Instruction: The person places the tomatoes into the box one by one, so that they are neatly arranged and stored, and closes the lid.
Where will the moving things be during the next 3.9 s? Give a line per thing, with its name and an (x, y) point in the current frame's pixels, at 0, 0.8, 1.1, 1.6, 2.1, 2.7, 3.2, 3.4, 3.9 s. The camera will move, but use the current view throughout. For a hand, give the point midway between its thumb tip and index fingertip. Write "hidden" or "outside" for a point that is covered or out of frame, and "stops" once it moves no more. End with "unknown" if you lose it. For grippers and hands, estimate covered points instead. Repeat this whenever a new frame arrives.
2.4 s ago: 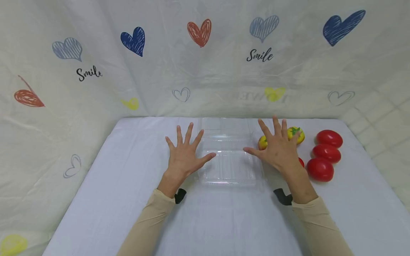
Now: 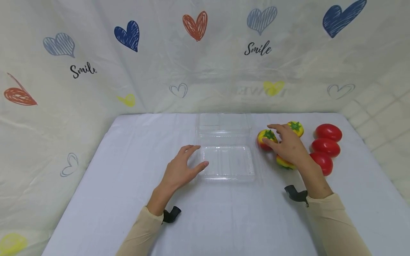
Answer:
yellow-red tomato with green stem: (267, 140) (269, 140) (269, 140) (271, 134) (270, 128) (256, 131) (248, 133) (246, 134) (231, 147)
left hand: (209, 155) (209, 161) (209, 162) (209, 163) (209, 163) (207, 162) (203, 157) stops
right hand: (271, 133) (272, 136) (272, 137) (276, 131) (274, 125) (259, 130) (251, 132) (250, 131) (240, 141)

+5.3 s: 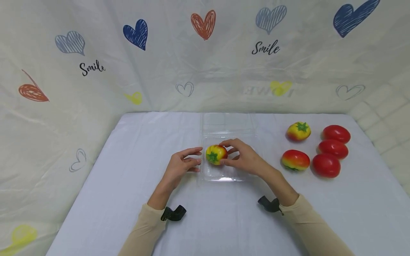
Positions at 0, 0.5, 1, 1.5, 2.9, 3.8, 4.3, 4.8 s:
yellow-red tomato with green stem: (217, 155) (215, 154) (216, 152) (219, 152) (212, 148) stops
right hand: (225, 154) (224, 155) (220, 153) (224, 153) (218, 149) stops

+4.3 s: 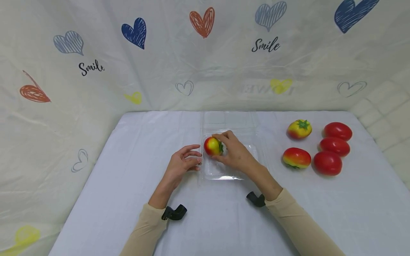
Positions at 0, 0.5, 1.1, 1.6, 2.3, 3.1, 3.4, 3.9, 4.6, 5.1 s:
right hand: (218, 148) (218, 147) (220, 145) (236, 139) (259, 137) (279, 140) (286, 143) (293, 147) (296, 155) (294, 156)

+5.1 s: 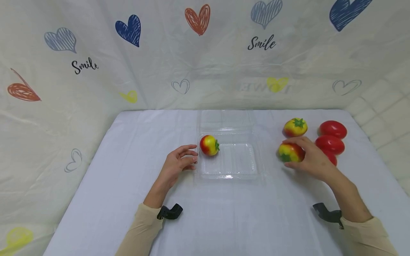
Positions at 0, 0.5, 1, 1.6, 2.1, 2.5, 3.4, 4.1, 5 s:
yellow-red tomato with green stem: (291, 153) (290, 152) (289, 147) (288, 143) (288, 141) (283, 144) (270, 141) (262, 143) (248, 146)
right hand: (290, 154) (291, 152) (292, 147) (290, 140) (291, 140) (283, 140) (273, 140) (266, 143) (253, 145)

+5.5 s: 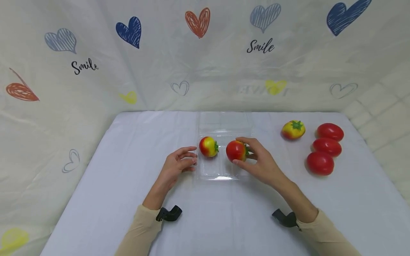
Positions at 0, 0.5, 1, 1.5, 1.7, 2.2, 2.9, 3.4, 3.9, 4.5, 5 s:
yellow-red tomato with green stem: (237, 151) (230, 154) (225, 157) (220, 159) (218, 161) (215, 165) (211, 165) stops
right hand: (241, 151) (234, 154) (228, 157) (225, 159) (223, 161) (220, 164) (216, 164) (216, 165) (216, 166) (220, 160) (238, 151)

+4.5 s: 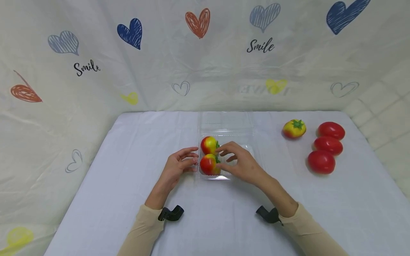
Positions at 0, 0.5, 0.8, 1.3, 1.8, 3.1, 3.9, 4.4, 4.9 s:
right hand: (221, 160) (239, 150) (248, 144) (264, 137) (275, 133) (293, 124) (301, 121) (294, 126) (290, 133)

